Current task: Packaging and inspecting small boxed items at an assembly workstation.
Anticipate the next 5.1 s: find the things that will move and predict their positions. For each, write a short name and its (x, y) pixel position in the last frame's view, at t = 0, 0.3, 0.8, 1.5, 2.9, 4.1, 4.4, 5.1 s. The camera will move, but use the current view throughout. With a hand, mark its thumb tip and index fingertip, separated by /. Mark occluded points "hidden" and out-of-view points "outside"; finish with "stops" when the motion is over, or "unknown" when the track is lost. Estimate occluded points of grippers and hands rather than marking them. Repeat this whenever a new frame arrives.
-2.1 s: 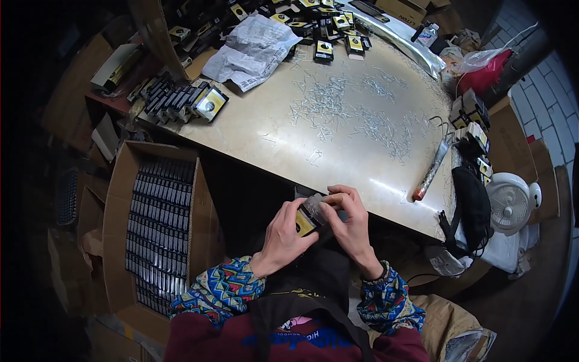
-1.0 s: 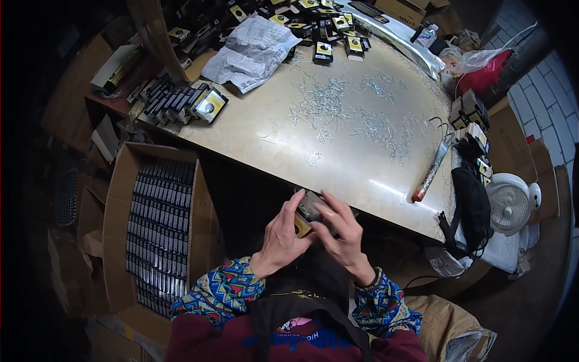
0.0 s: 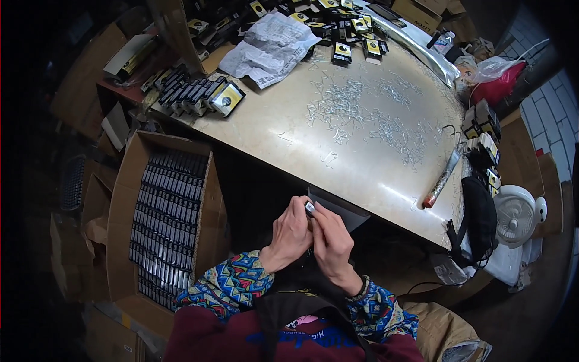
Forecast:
small black and yellow box: (309, 214) (382, 182) hidden hidden (228, 101) stops
small black and yellow box: (342, 53) (342, 53) (342, 53) (360, 61) (302, 261) (302, 244) (310, 236) (309, 231)
pile of metal paper clips: (364, 113) (364, 113) (364, 113) (386, 116) (354, 104) stops
left hand: (313, 224)/(306, 201) (337, 209)/(323, 170) (233, 101)/(232, 83) (351, 68)/(351, 55) (305, 250)/(307, 243) (309, 245)/(303, 225) (312, 247)/(307, 218) (306, 243)/(310, 214)
right hand: (315, 220)/(315, 210) (395, 189)/(398, 174) (369, 181)/(370, 168) (369, 166)/(373, 148) (320, 193)/(320, 172) (317, 242)/(320, 235) (316, 233)/(326, 208) (324, 223)/(320, 213)

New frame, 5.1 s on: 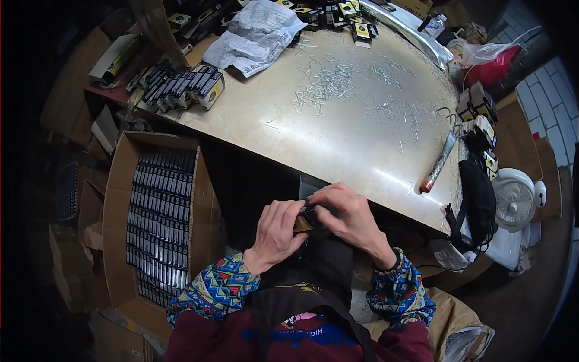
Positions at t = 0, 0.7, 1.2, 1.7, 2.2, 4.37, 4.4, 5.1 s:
small black and yellow box: (304, 220) (300, 207) (302, 212) (299, 213) (306, 208) hidden hidden hidden
pile of metal paper clips: (344, 85) (344, 85) (344, 85) (344, 85) (344, 85) (354, 94) (353, 96) (371, 90)
left hand: (302, 232)/(304, 202) (313, 223)/(297, 188) (311, 221)/(300, 188) (306, 221)/(294, 193) (313, 220)/(303, 186) (307, 55)/(313, 45) (311, 50)/(317, 41) (345, 37)/(357, 29)
right hand: (319, 211)/(315, 201) (320, 205)/(322, 201) (309, 216)/(311, 200) (309, 210)/(308, 198) (317, 210)/(316, 200) (337, 125)/(339, 111) (343, 130)/(344, 116) (378, 103)/(372, 92)

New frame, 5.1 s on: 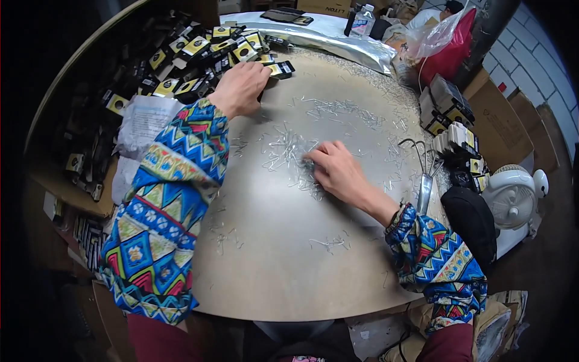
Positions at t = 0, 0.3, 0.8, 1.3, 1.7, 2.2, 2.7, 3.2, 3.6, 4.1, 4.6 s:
small black and yellow box: (257, 91) (231, 172) (235, 256) (224, 252) (224, 249) (222, 250) (221, 250) (218, 249) (217, 250) (196, 287) (272, 339)
pile of metal paper clips: (305, 157) (311, 171) (287, 176) (300, 198) (301, 195) (302, 188) (308, 219) (305, 198) (302, 218) (307, 216) (295, 205)
left hand: (251, 94)/(262, 75) (235, 191)/(225, 153) (258, 264)/(226, 236) (250, 257)/(221, 230) (249, 255)/(219, 228) (246, 255)/(217, 229) (246, 254)/(219, 229) (242, 253)/(217, 229) (241, 252)/(215, 227) (165, 265)/(187, 260) (269, 329)/(268, 321)
right hand: (319, 170)/(307, 158) (347, 141)/(344, 126) (290, 208)/(293, 179) (325, 173)/(322, 153) (310, 223)/(316, 198) (307, 219)/(302, 197) (348, 191)/(340, 159) (293, 225)/(294, 198) (304, 217)/(296, 201) (312, 257)/(307, 233) (301, 235)/(300, 208)

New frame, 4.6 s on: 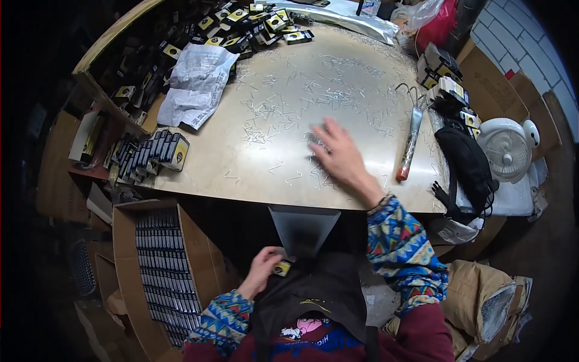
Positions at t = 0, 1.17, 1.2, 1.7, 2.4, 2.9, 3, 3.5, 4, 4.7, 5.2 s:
small black and yellow box: (281, 267) (297, 264) (296, 265) (301, 252) (293, 235) (295, 234) (293, 237) (292, 240) (291, 241) (291, 238) (298, 224)
pile of metal paper clips: (312, 122) (288, 108) stops
left hand: (279, 257)/(279, 250) (306, 276)/(290, 254) (305, 276)/(290, 255) (312, 257)/(292, 227) (308, 247)/(282, 219) (306, 247)/(285, 215) (305, 248)/(285, 220) (302, 244)/(276, 215) (302, 246)/(280, 223) (296, 245)/(276, 222) (307, 233)/(283, 204)
right hand: (315, 144)/(315, 126) (306, 277)/(292, 262) (305, 280)/(291, 265) (307, 248)/(304, 241) (309, 244)/(304, 220) (319, 227)/(314, 218) (310, 237)/(304, 226) (299, 242)/(298, 221) (296, 243)/(292, 229) (294, 236)/(291, 226) (313, 219)/(305, 208)

